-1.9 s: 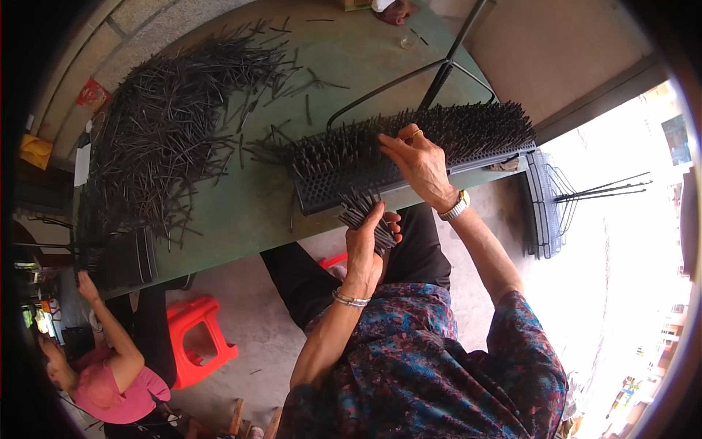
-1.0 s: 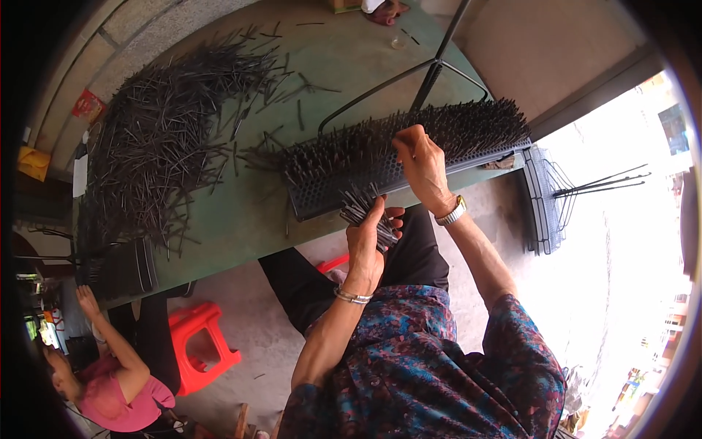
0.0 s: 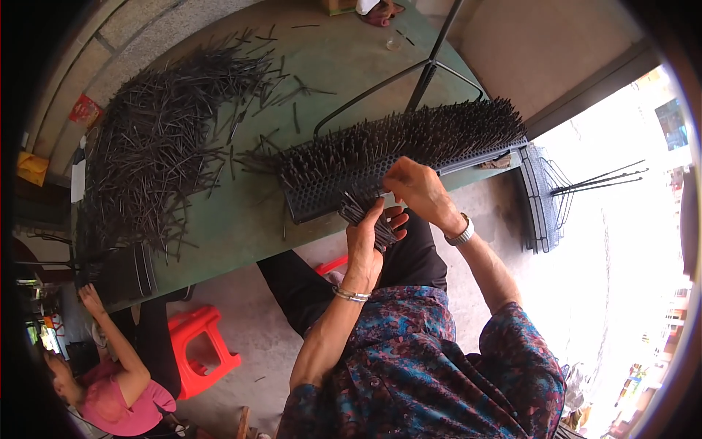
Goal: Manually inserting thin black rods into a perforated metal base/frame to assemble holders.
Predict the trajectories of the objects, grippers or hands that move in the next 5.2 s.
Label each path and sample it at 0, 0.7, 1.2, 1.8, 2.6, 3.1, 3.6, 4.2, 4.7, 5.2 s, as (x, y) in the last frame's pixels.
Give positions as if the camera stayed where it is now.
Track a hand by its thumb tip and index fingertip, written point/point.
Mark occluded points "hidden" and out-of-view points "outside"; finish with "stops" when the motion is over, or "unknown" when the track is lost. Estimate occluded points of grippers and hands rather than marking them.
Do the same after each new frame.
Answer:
bundle of thin black rods: (367, 219) (369, 221) (369, 220) (371, 218) (376, 218) (376, 213) (378, 216) stops
thin black rod: (384, 194) (404, 159) hidden hidden hidden hidden hidden hidden hidden hidden
thin black rod: hidden hidden hidden hidden hidden hidden hidden (395, 196) (417, 158) hidden
left hand: (382, 199)/(386, 200) (380, 201)/(385, 204) (384, 203)/(386, 206) (386, 201)/(388, 203) (391, 201)/(396, 203) (388, 198)/(392, 199) (391, 198)/(395, 199) (396, 200)/(402, 201) stops
right hand: (388, 185)/(388, 180) (411, 142)/(413, 139) (401, 152)/(400, 145) (408, 164)/(410, 160) (403, 160)/(404, 153) (426, 146)/(428, 141) (412, 140)/(413, 136) (400, 187)/(401, 185) (420, 141)/(421, 137) (413, 152)/(416, 148)

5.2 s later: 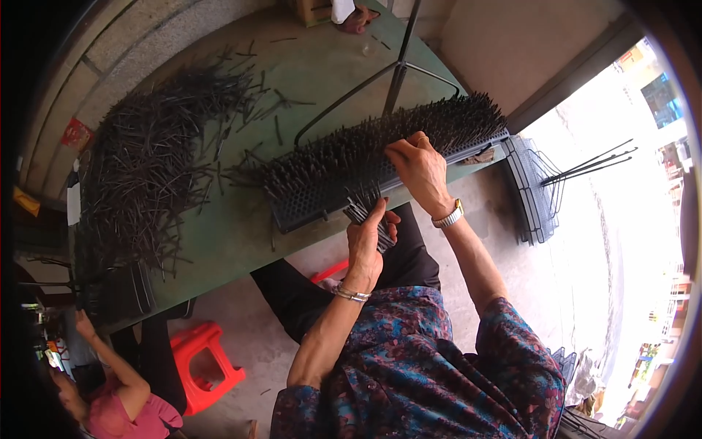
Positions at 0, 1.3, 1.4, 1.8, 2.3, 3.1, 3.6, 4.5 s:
thin black rod: hidden hidden hidden (388, 202) (417, 159) hidden hidden hidden
left hand: (383, 199)/(389, 202) (384, 204)/(389, 206) (383, 206)/(388, 207) (383, 208)/(390, 210) (374, 200)/(381, 200) (379, 207)/(386, 207) (379, 208)/(387, 208) (398, 217)/(403, 221)
right hand: (393, 154)/(395, 150) (397, 153)/(397, 146) (396, 164)/(395, 157) (393, 183)/(389, 185) (422, 144)/(420, 140) (406, 149)/(407, 144) (403, 161)/(405, 150) (399, 202)/(398, 203)

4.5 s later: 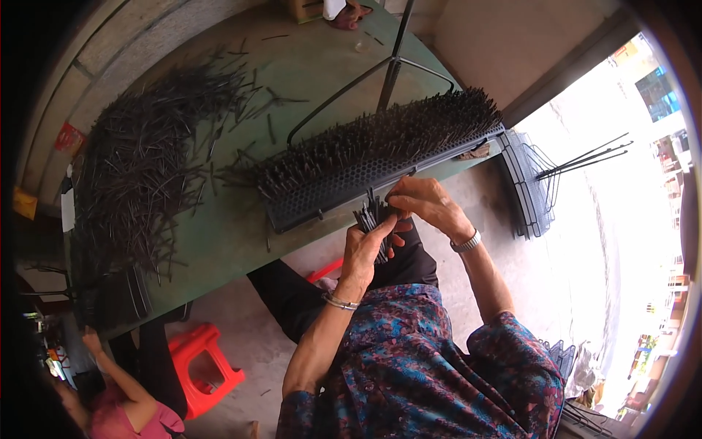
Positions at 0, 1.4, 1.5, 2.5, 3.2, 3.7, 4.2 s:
bundle of thin black rods: (373, 224) (360, 219) stops
left hand: (394, 214)/(400, 218) (368, 204)/(376, 201) (369, 204)/(377, 201) (369, 206)/(376, 207) (373, 207)/(380, 206) (379, 208)/(386, 208) (365, 201)/(374, 198)
right hand: (395, 198)/(394, 200) (420, 146)/(420, 146) (420, 146)/(419, 146) (402, 143)/(403, 138) (397, 162)/(399, 150) (380, 196)/(378, 194) (410, 139)/(411, 138)

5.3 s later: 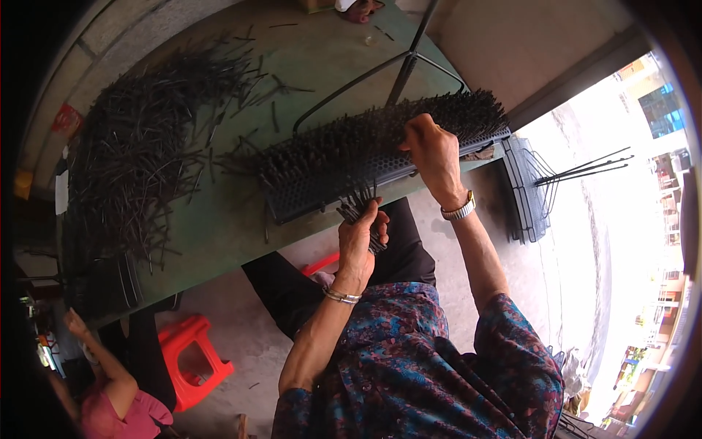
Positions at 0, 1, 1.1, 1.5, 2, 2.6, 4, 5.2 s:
right hand: (411, 127)/(412, 128) (406, 126)/(408, 129) (402, 132)/(404, 134) (393, 141)/(391, 137) (384, 179)/(381, 169) (425, 154)/(425, 151) (417, 151)/(416, 143) (381, 192)/(379, 189)

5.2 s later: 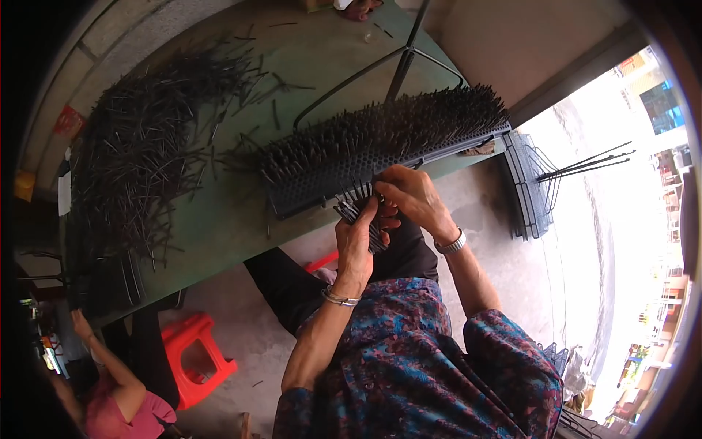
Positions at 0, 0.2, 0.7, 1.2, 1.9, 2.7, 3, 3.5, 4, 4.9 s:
thin black rod: hidden hidden (380, 195) (382, 184) (409, 150) (408, 149) hidden hidden hidden hidden
left hand: (373, 198)/(382, 201) (376, 201)/(384, 203) (374, 205)/(382, 207) (364, 198)/(372, 199) (360, 196)/(372, 194) (360, 195)/(373, 193) (361, 195)/(374, 193) (357, 195)/(367, 196) (361, 194)/(372, 196) (369, 197)/(377, 197)
right hand: (382, 186)/(380, 183) (385, 183)/(382, 184) (387, 174)/(384, 173) (403, 162)/(400, 161) (413, 136)/(413, 132) (412, 136)/(414, 131) (407, 134)/(408, 131) (400, 142)/(400, 136) (399, 139)/(398, 134) (398, 147)/(402, 135)

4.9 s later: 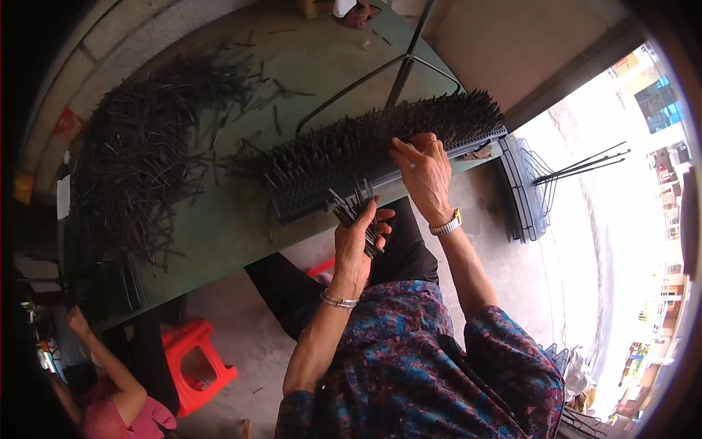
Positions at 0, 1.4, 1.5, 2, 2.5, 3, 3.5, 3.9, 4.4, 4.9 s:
bundle of thin black rods: (358, 216) (354, 215) (354, 215) (352, 218) (359, 224) (361, 230) (368, 226) (353, 214) stops
thin black rod: hidden hidden hidden hidden hidden (382, 207) (391, 209) (402, 163) (400, 159) (395, 159)
left hand: (370, 201)/(377, 201) (362, 200)/(371, 200) (363, 201)/(372, 201) (367, 204)/(373, 204) (373, 209)/(380, 208) (381, 217)/(389, 216) (391, 217)/(395, 217) (364, 199)/(375, 200) stops
right hand: (397, 151)/(401, 140) (403, 143)/(403, 140) (405, 143)/(405, 139) (386, 145)/(388, 140) (379, 194)/(376, 186) (389, 189)/(387, 195) (397, 195)/(395, 200) (407, 151)/(405, 146) (403, 146)/(404, 142) (400, 148)/(399, 144)

